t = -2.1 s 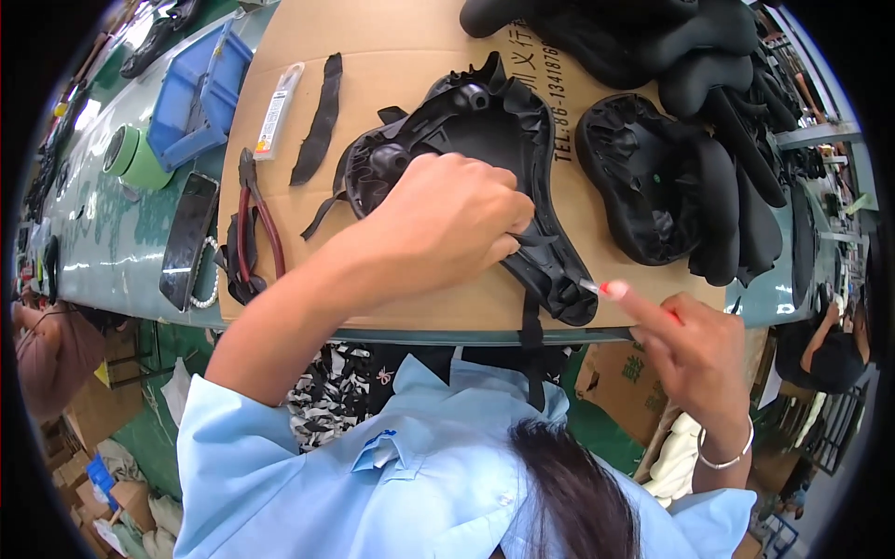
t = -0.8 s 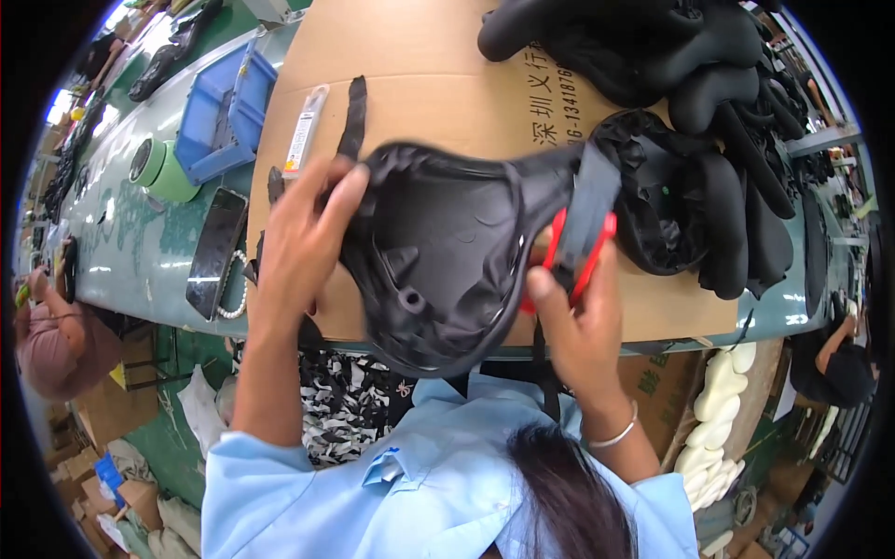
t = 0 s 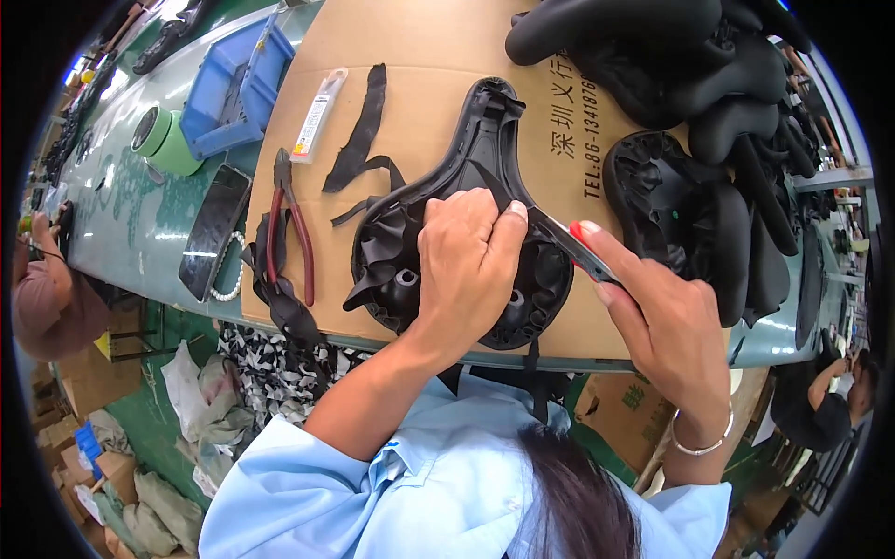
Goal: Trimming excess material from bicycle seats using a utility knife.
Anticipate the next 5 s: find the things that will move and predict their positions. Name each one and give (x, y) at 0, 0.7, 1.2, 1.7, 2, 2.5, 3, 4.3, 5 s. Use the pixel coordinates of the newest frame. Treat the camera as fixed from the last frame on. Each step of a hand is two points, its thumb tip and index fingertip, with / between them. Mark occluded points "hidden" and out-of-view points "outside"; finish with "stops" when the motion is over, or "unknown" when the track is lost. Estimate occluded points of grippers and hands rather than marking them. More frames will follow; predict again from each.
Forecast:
red utility knife: (587, 259) (609, 244) (590, 290) (595, 312) (599, 251) (586, 230) (575, 290) (605, 277) (601, 359)
black bicycle seat: (468, 231) (468, 251) (452, 238) (449, 226) (440, 225) (419, 247) (458, 242) (475, 345) (490, 338)
long black trim strip: hidden hidden hidden (539, 268) (544, 176) (525, 111) (494, 29) (529, 230) (517, 218)
left hand: (520, 211)/(490, 243) (442, 216)/(423, 204) (540, 279)/(525, 291) (535, 255)/(535, 258) (607, 129)/(586, 154) (546, 165)/(518, 157) outside/(551, 3) (538, 171)/(548, 233) (548, 222)/(494, 232)
right hand: (617, 295)/(597, 232) (575, 279)/(626, 209) (617, 332)/(617, 273) (601, 353)/(613, 299) (599, 286)/(611, 227) (590, 264)/(593, 209) (570, 315)/(596, 259) (632, 309)/(610, 256) (604, 400)/(621, 339)

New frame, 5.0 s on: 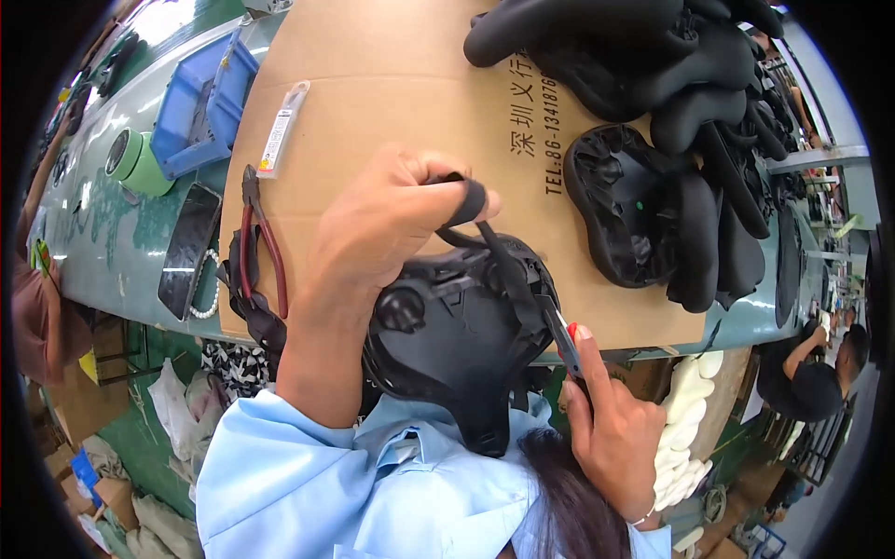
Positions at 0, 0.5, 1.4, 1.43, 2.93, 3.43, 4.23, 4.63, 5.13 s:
red utility knife: (569, 349) (599, 275) (655, 262) (643, 263) (555, 253) (594, 320) (612, 337) (571, 306) (651, 311)
black bicycle seat: (461, 335) (467, 307) outside outside hidden hidden hidden hidden hidden
black bicycle seat: hidden outside outside outside (464, 215) (466, 214) (485, 216) (463, 209) (468, 229)
long black trim strip: (478, 217) (374, 103) stops
left hand: (502, 220)/(448, 235) (379, 177)/(349, 132) (555, 57)/outside (554, 60)/outside (507, 233)/(486, 244) (529, 268)/(518, 259) (484, 299)/(487, 280) (489, 241)/(481, 232) (524, 262)/(518, 252)
right hand: (575, 390)/(587, 329) (540, 326)/(607, 268) (620, 273)/(650, 241) (610, 274)/(641, 243) (573, 277)/(569, 221) (608, 350)/(596, 302) (596, 363)/(627, 324) (569, 333)/(546, 288) (633, 347)/(653, 287)

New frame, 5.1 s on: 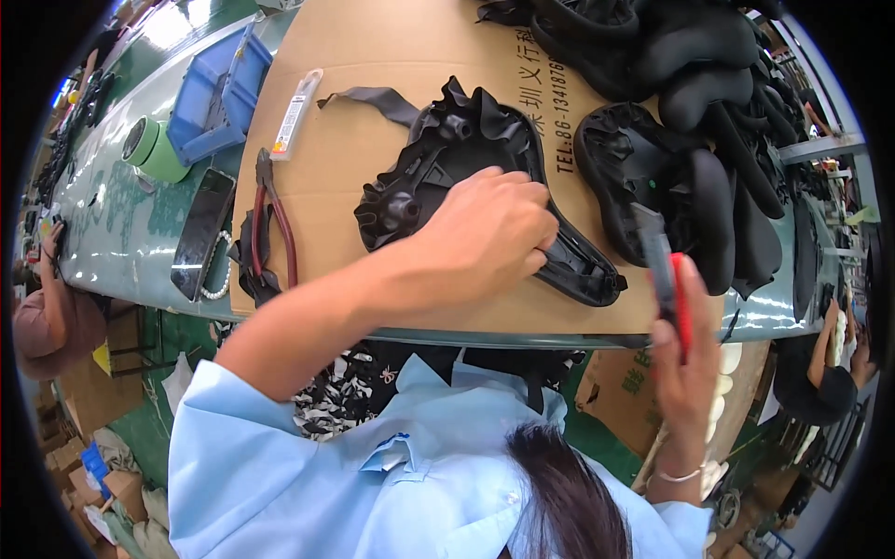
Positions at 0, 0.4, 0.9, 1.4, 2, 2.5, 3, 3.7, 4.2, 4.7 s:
red utility knife: (667, 286) (571, 318) (493, 395) (546, 228) (629, 284) (590, 342) (560, 239) (537, 284) (566, 255) (597, 260)
black bicycle seat: (475, 189) (486, 190) (481, 212) (443, 234) (475, 232) (476, 230) (444, 216) (456, 184) (432, 211) (450, 214)
long black trim strip: hidden hidden hidden hidden hidden (538, 262) (511, 136) (481, 77) (514, 189) (447, 149)
left hand: (537, 238)/(531, 229) (551, 227)/(539, 218) (564, 175)/(554, 175) (375, 160)/(373, 153) (552, 262)/(532, 263) (521, 233)/(511, 249) (514, 77)/(515, 108) (468, 11)/(465, 53) (510, 179)/(496, 171) (410, 113)/(408, 155)
right hand: (650, 326)/(668, 262) (576, 329)/(585, 278) (514, 403)/(479, 344) (529, 259)/(537, 219) (622, 301)/(637, 250) (579, 368)/(607, 311) (566, 274)/(574, 212) (541, 319)/(560, 254) (571, 286)/(562, 227) (594, 291)/(600, 232)

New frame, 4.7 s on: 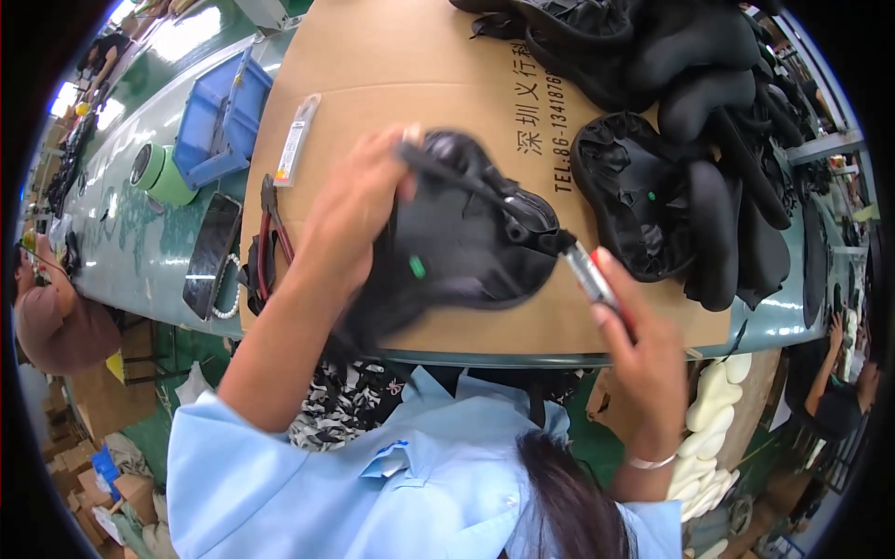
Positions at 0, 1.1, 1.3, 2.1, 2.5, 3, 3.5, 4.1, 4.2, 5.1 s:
red utility knife: (598, 286) (585, 378) (578, 392) (601, 261) (722, 286) (618, 295) (627, 276) (596, 251) (576, 236) (622, 292)
black bicycle seat: (447, 245) (497, 344) (494, 332) (498, 313) outside outside hidden hidden hidden hidden
black bicycle seat: (573, 17) (573, 17) (573, 17) (573, 17) (573, 17) (582, 6) (502, 209) (500, 198) (499, 194) (509, 207)
long black trim strip: (447, 175) (296, 221) (330, 192) (319, 161) stops
left hand: (408, 140)/(408, 181) (119, 274)/(137, 246) (140, 210)/(165, 184) (438, 236)/(422, 213) outside (570, 0)/outside (516, 286)/(517, 318) (541, 214)/(523, 215) (539, 216)/(521, 218) (499, 297)/(513, 263)
right hand: (596, 318)/(603, 259) (566, 401)/(614, 355) (561, 422)/(606, 371) (559, 294)/(590, 262) (686, 269)/(710, 261) (573, 294)/(598, 279) (585, 304)/(607, 276) (600, 281)/(615, 222) (590, 272)/(593, 210) (580, 323)/(648, 261)

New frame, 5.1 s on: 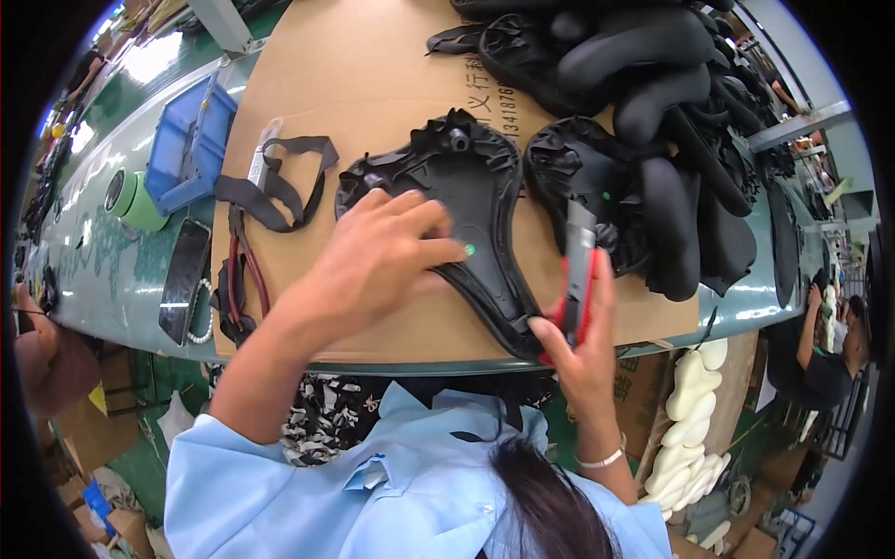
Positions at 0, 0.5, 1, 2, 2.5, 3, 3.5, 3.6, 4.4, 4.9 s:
red utility knife: (578, 286) (526, 328) (590, 324) (493, 374) (468, 165) (570, 294) (557, 296) (538, 282) (530, 307) (535, 312)
black bicycle seat: (459, 217) (431, 225) (433, 220) (428, 257) (409, 278) (423, 271) (422, 276) (423, 275) (402, 288) (423, 253)
long black trim strip: hidden hidden hidden hidden hidden hidden hidden hidden (486, 210) (485, 258)
short thin black trim scrap: hidden hidden (500, 284) (500, 97) (439, 116) stops
left hand: (455, 304)/(465, 270) (450, 274)/(451, 263) (460, 278)/(463, 265) (480, 139)/(473, 131) (333, 310)/(314, 308) (501, 280)/(479, 291) (479, 302)/(461, 322) (480, 298)/(463, 320) (489, 178)/(478, 198) (478, 245)/(466, 229)
right hand: (539, 321)/(600, 254) (548, 356)/(525, 319) (619, 348)/(568, 306) (491, 397)/(498, 334) (465, 213)/(472, 178) (582, 316)/(577, 262) (585, 325)/(555, 277) (580, 323)/(546, 271) (531, 332)/(543, 269) (545, 339)/(541, 283)

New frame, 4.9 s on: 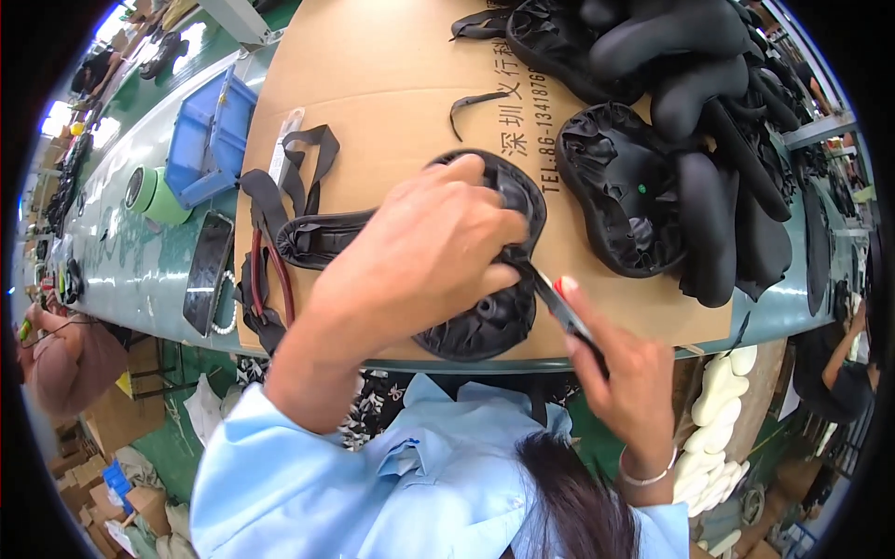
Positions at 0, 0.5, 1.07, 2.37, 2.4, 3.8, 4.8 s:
red utility knife: (566, 316) (557, 352) (579, 280) (758, 302) (746, 302) (606, 295) (576, 395)
black bicycle seat: (447, 254) (442, 245) (463, 365) (348, 3) outside hidden hidden
black bicycle seat: (559, 49) (559, 49) (559, 49) (559, 49) (559, 49) (454, 245) (448, 256)
long black trim strip: (515, 259) (485, 189) (456, 241) (414, 207) stops
left hand: (507, 246)/(495, 228) (470, 142)/(443, 160) (425, 199)/(451, 225) (309, 3)/(334, 2) outside (522, 237)/(483, 234) (501, 271)/(488, 270)
right hand: (574, 345)/(573, 286) (550, 380)/(568, 321) (614, 307)/(573, 254) (737, 290)/(772, 251) (725, 296)/(760, 256) (584, 324)/(601, 294) (583, 426)/(585, 371)

